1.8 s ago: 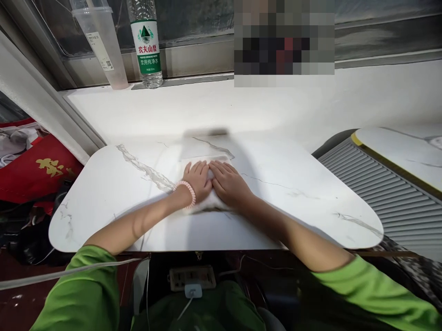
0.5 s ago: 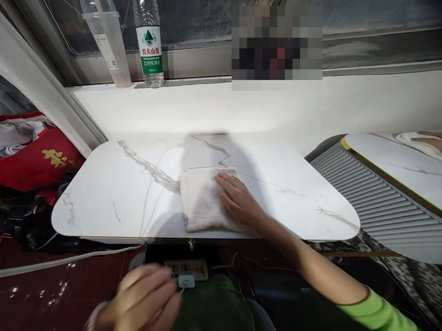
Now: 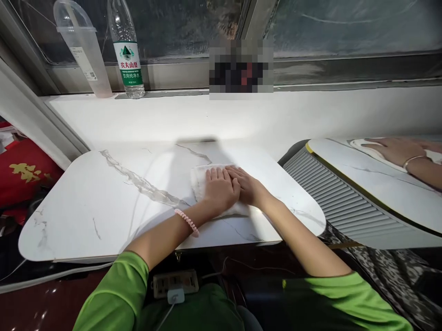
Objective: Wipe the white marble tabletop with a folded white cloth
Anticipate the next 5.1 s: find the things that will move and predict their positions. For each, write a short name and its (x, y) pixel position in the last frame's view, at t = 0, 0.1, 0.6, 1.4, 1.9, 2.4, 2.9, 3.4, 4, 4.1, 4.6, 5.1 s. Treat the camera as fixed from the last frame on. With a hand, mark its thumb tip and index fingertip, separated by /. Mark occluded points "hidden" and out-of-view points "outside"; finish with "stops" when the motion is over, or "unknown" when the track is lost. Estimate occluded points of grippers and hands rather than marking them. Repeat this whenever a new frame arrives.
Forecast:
folded white cloth: (221, 190) (222, 185) (215, 164) (262, 175) (233, 172) (244, 201) (209, 161) (199, 217) (175, 160) (176, 161) (160, 216) (135, 171)
left hand: (233, 179)/(223, 169) (233, 173)/(227, 167) (214, 152)/(213, 152) (266, 166)/(259, 161) (237, 164)/(234, 157) (252, 196)/(245, 180) (210, 154)/(209, 147) (201, 212)/(202, 194) (174, 152)/(178, 147) (173, 153)/(176, 148) (158, 207)/(163, 192) (133, 163)/(136, 157)
right hand: (228, 181)/(218, 171) (230, 175)/(222, 167) (221, 156)/(216, 153) (269, 165)/(257, 158) (238, 167)/(233, 158) (254, 197)/(244, 181) (213, 153)/(209, 150) (203, 211)/(201, 193) (178, 152)/(177, 147) (178, 154)/(177, 149) (163, 208)/(162, 191) (136, 164)/(136, 160)

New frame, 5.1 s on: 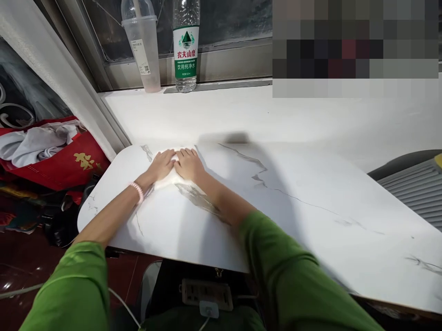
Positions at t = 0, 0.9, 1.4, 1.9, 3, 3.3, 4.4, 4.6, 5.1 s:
folded white cloth: (174, 167) (154, 215) (145, 166) (140, 175) (139, 163) (143, 176) (177, 164) (182, 175) (210, 214)
left hand: (174, 159)/(177, 153) (149, 208)/(156, 196) (142, 158)/(146, 155) (137, 170)/(141, 162) (137, 157)/(142, 151) (141, 171)/(143, 161) (175, 158)/(178, 152) (180, 170)/(182, 162) (209, 205)/(212, 191)
right hand: (177, 160)/(176, 156) (152, 213)/(154, 192) (145, 160)/(146, 154) (140, 170)/(143, 160) (141, 157)/(141, 150) (144, 170)/(143, 161) (180, 158)/(177, 150) (186, 170)/(182, 160) (214, 208)/(209, 189)

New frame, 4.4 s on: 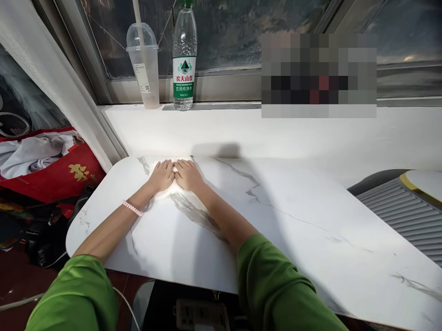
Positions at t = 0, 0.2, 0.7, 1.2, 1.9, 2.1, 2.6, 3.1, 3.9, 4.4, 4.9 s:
folded white cloth: (173, 177) (179, 188) (207, 230) (210, 177) (241, 236) (236, 194) (243, 186) (354, 258) (286, 179) (288, 244) (253, 186)
left hand: (172, 171)/(175, 166) (177, 183)/(179, 175) (206, 221)/(208, 206) (207, 170)/(209, 166) (244, 230)/(243, 209) (235, 186)/(236, 175) (241, 180)/(240, 171) (362, 250)/(348, 222) (290, 171)/(286, 163) (299, 242)/(289, 215) (253, 179)/(253, 169)
right hand: (177, 171)/(174, 164) (182, 184)/(179, 173) (211, 224)/(206, 203) (215, 171)/(209, 163) (250, 230)/(239, 209) (242, 188)/(234, 176) (247, 182)/(241, 171) (366, 249)/(335, 220) (294, 172)/(285, 162) (301, 240)/(287, 209) (259, 178)/(251, 170)

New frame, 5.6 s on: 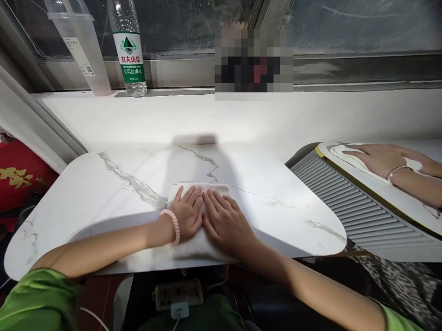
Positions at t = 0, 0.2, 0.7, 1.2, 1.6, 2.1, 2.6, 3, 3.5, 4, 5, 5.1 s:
folded white cloth: (201, 219) (196, 228) (172, 164) (164, 207) (150, 210) (142, 170) (77, 227) (73, 206) (108, 176) (118, 237) (154, 199) (157, 216)
left hand: (202, 213)/(203, 195) (194, 221)/(196, 203) (169, 157)/(171, 149) (163, 202)/(163, 185) (146, 205)/(148, 188) (138, 163)/(142, 155) (71, 221)/(81, 203) (69, 199)/(78, 186) (103, 170)/(108, 161) (118, 230)/(119, 209) (149, 194)/(150, 179) (157, 209)/(156, 192)
right hand: (204, 213)/(202, 194) (197, 222)/(194, 200) (174, 159)/(176, 147) (166, 204)/(165, 186) (149, 207)/(147, 189) (142, 164)/(142, 155) (71, 227)/(80, 201) (69, 202)/(75, 185) (107, 171)/(108, 161) (119, 233)/(116, 210) (154, 194)/(152, 180) (159, 211)/(155, 193)

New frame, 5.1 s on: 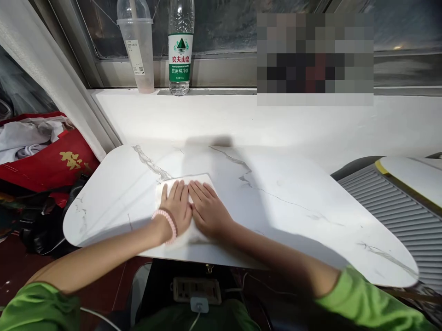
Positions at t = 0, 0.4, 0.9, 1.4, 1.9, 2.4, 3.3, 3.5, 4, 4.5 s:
folded white cloth: (188, 209) (201, 196) (211, 168) (228, 229) (228, 167) (245, 195) (279, 168) (275, 165) (259, 211) (229, 193)
left hand: (189, 203)/(187, 186) (201, 190)/(201, 176) (209, 162)/(209, 153) (232, 224)/(230, 201) (227, 159)/(227, 152) (248, 187)/(242, 172) (287, 159)/(281, 151) (281, 155)/(277, 148) (263, 206)/(261, 187) (229, 187)/(229, 172)
right hand: (192, 204)/(187, 187) (206, 192)/(200, 176) (215, 163)/(211, 153) (236, 226)/(225, 202) (234, 160)/(228, 152) (252, 188)/(243, 175) (289, 161)/(280, 151) (284, 157)/(277, 148) (269, 206)/(260, 186) (236, 187)/(226, 170)

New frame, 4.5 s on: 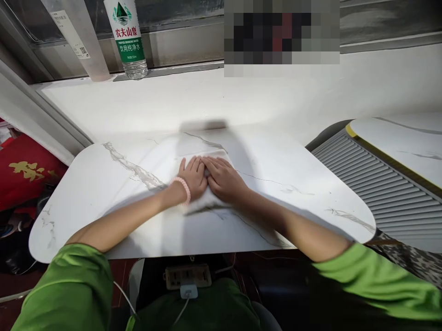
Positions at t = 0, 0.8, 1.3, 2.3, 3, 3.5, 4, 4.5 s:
folded white cloth: (204, 182) (195, 194) (175, 176) (159, 219) (146, 158) (89, 212) (85, 185) (121, 171)
left hand: (203, 176)/(203, 160) (193, 189)/(194, 172) (173, 172)/(176, 159) (157, 215)/(161, 194) (142, 154)/(148, 144) (86, 210)/(96, 191) (84, 181)/(92, 169) (117, 169)/(123, 158)
right hand: (209, 175)/(198, 159) (197, 189)/(191, 170) (178, 170)/(172, 158) (162, 215)/(158, 192) (147, 151)/(144, 144) (86, 211)/(90, 188) (83, 180)/(86, 167) (120, 166)/(120, 155)

